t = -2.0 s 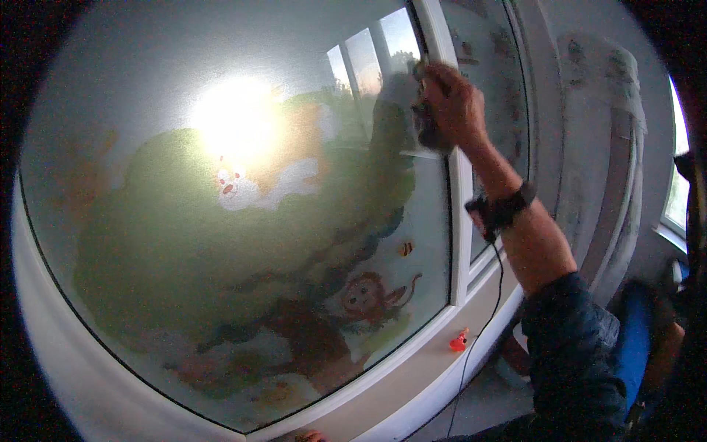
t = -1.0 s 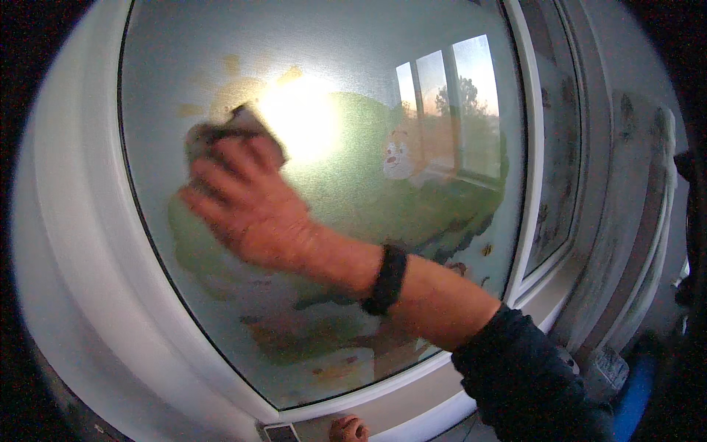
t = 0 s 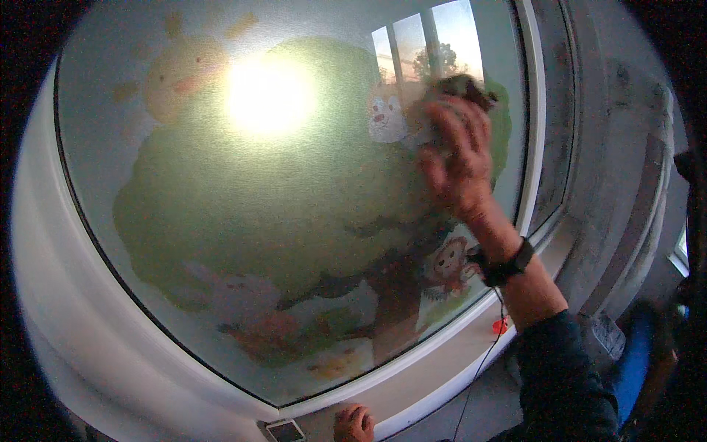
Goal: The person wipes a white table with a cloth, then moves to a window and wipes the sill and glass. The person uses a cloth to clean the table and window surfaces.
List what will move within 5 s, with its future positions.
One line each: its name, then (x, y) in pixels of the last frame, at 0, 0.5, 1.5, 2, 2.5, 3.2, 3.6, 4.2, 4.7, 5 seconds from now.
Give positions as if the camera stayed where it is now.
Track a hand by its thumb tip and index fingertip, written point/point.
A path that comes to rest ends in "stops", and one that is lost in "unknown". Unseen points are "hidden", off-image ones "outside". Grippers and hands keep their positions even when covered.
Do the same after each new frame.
grey-green cleaning cloth: (457, 99) (540, 133) (391, 72) (541, 123) (590, 127) (437, 224) (443, 265) (570, 217) (571, 208) (539, 238)
left hand: (367, 417)/(364, 413) (368, 424)/(364, 418) (476, 367)/(476, 355) (451, 375)/(450, 366) (445, 379)/(443, 366) (457, 369)/(449, 361) (449, 375)/(442, 365) stops
right hand: (424, 152)/(427, 109) (534, 142)/(542, 119) (381, 149)/(348, 76) (527, 165)/(534, 130) (581, 134)/(586, 122) (431, 278)/(424, 244) (454, 309)/(439, 294) (563, 225)/(567, 210) (567, 215)/(573, 201) (534, 257)/(538, 237)

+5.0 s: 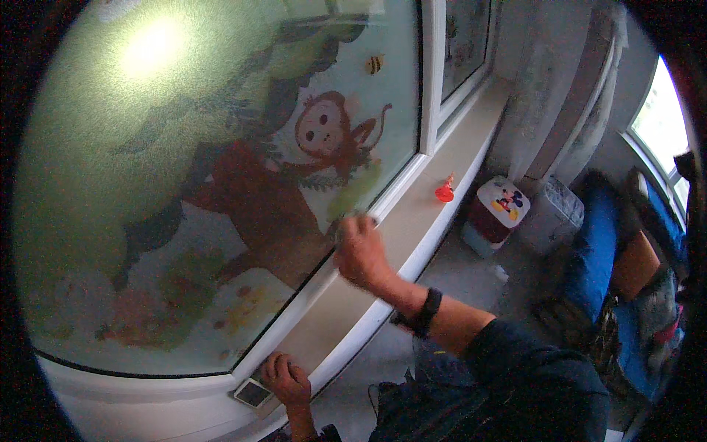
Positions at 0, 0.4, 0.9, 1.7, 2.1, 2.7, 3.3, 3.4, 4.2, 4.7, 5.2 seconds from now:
grey-green cleaning cloth: (349, 225) (285, 306) (246, 344) (72, 281) (152, 322) outside (189, 242) (192, 251) (387, 35) (381, 38) (374, 45)
small red figurine: (445, 191) (445, 191) (445, 191) (445, 191) (445, 191) (445, 191) (445, 191) (445, 191) (445, 186) (429, 189) (413, 191)
left hand: (293, 365)/(287, 358) (294, 362)/(286, 353) (306, 345)/(284, 335) (298, 351)/(292, 345) (296, 349)/(292, 346) (292, 352)/(284, 347) (288, 355)/(282, 348) (297, 350)/(291, 342) (449, 198)/(438, 184) (438, 191)/(431, 184) (412, 197)/(405, 197)
right hand: (346, 248)/(345, 227) (281, 340)/(268, 322) (250, 374)/(237, 365) (113, 325)/(79, 321) (182, 362)/(156, 366) outside (209, 301)/(179, 295) (220, 303)/(193, 300) (384, 38)/(377, 8) (362, 78)/(358, 43) (361, 68)/(359, 38)

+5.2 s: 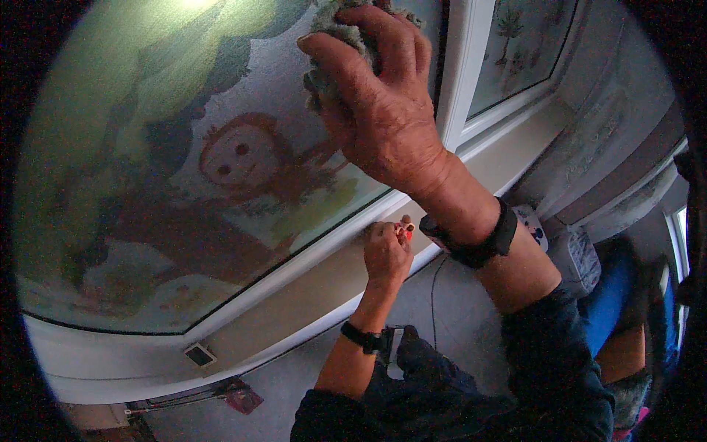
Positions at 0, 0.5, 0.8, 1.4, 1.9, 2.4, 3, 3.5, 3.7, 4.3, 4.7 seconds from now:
grey-green cleaning cloth: (348, 46) (387, 49) (376, 60) (385, 60) (438, 103) (426, 179) hidden outside (481, 10) hidden hidden
left hand: (406, 231)/(397, 228) (410, 230)/(400, 226) (414, 220)/(405, 219) (392, 243)/(390, 229) (367, 264)/(365, 258) (362, 264)/(358, 264) (362, 264)/(356, 262) (353, 270)/(340, 262) (346, 270)/(332, 263) (355, 254)/(345, 252) (342, 253)/(335, 252)
right hand: (327, 85)/(309, 38) (377, 70)/(372, 22) (381, 86)/(353, 30) (380, 84)/(362, 27) (430, 144)/(415, 129) (436, 198)/(424, 188) unknown

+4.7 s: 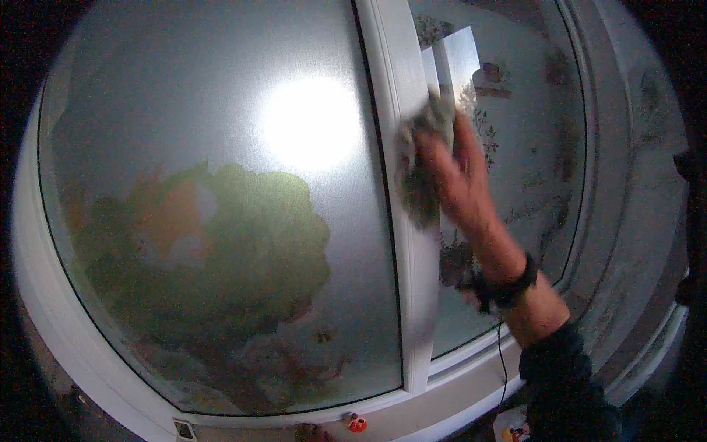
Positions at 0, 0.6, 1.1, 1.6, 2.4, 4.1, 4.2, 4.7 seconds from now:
grey-green cleaning cloth: (424, 149) (426, 367) (413, 374) (419, 358) (538, 294) (574, 277) (574, 277) (553, 296)
left hand: (324, 434)/(317, 432) outside/(311, 437) outside/(294, 431) (305, 437)/(295, 427) (306, 438)/(299, 433) (293, 432)/(287, 430) (295, 427)/(289, 424) (304, 425)/(300, 415)
right hand: (422, 139)/(427, 106) (420, 378)/(432, 342) (424, 385)/(417, 363) (426, 374)/(417, 358) (537, 306)/(534, 288) (571, 281)/(571, 277) (572, 280)/(571, 278) (550, 299)/(547, 286)

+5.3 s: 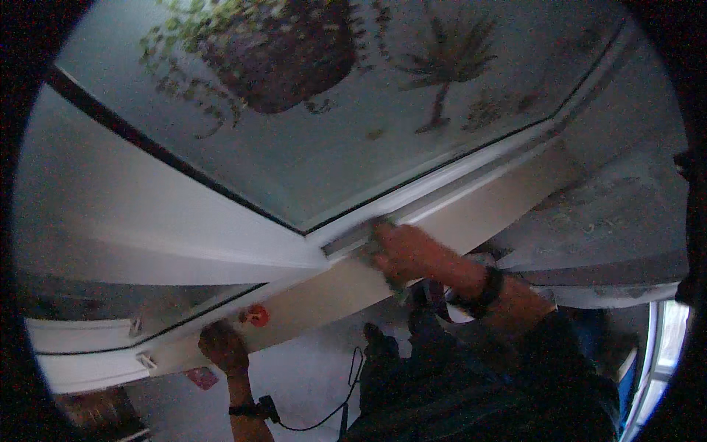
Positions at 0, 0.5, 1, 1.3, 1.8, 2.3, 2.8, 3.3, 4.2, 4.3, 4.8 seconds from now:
grey-green cleaning cloth: (379, 245) (335, 249) (510, 174) (554, 149) (552, 153) (542, 154) (518, 171) (365, 263) (323, 310) (318, 340) (334, 313)
left hand: (229, 331)/(218, 324) (224, 327)/(216, 318) (217, 328)/(208, 322) (228, 326)/(209, 321) (238, 328)/(229, 328) (234, 331)/(225, 334) (232, 334)/(225, 335) (226, 332)/(218, 326) (236, 324)/(223, 318) (238, 324)/(225, 318) (243, 324)/(231, 318)
right hand: (381, 263)/(384, 240) (347, 267)/(336, 246) (506, 176)/(512, 156) (549, 155)/(559, 139) (547, 160)/(550, 146) (534, 167)/(530, 153) (510, 191)/(513, 174) (375, 299)/(361, 283) (340, 320)/(325, 309) (334, 345)/(320, 338) (351, 325)/(333, 321)

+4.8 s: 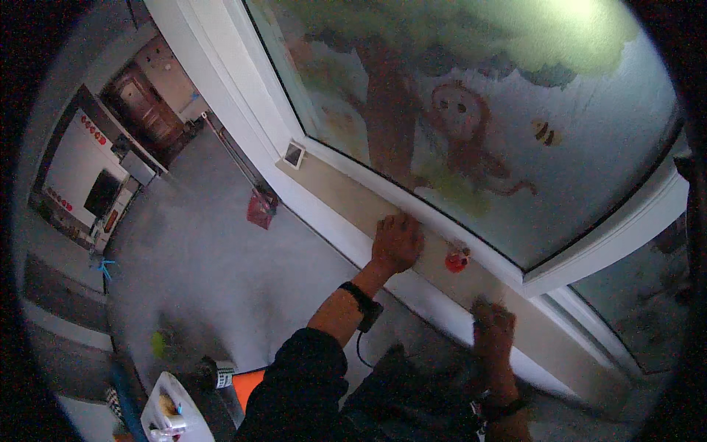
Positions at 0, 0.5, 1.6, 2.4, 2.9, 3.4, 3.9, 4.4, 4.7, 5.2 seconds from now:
grey-green cleaning cloth: (486, 306) (546, 301) hidden hidden hidden hidden hidden hidden hidden hidden
left hand: (416, 240)/(411, 225) (398, 254)/(394, 248) (419, 236)/(412, 231) (400, 235)/(394, 229) (399, 230)/(395, 221) (404, 235)/(397, 225) (404, 243)/(398, 228) (405, 243)/(400, 240) (399, 242)/(396, 238) (409, 243)/(399, 242)
right hand: (482, 325)/(480, 310) (544, 319)/(553, 281) unknown

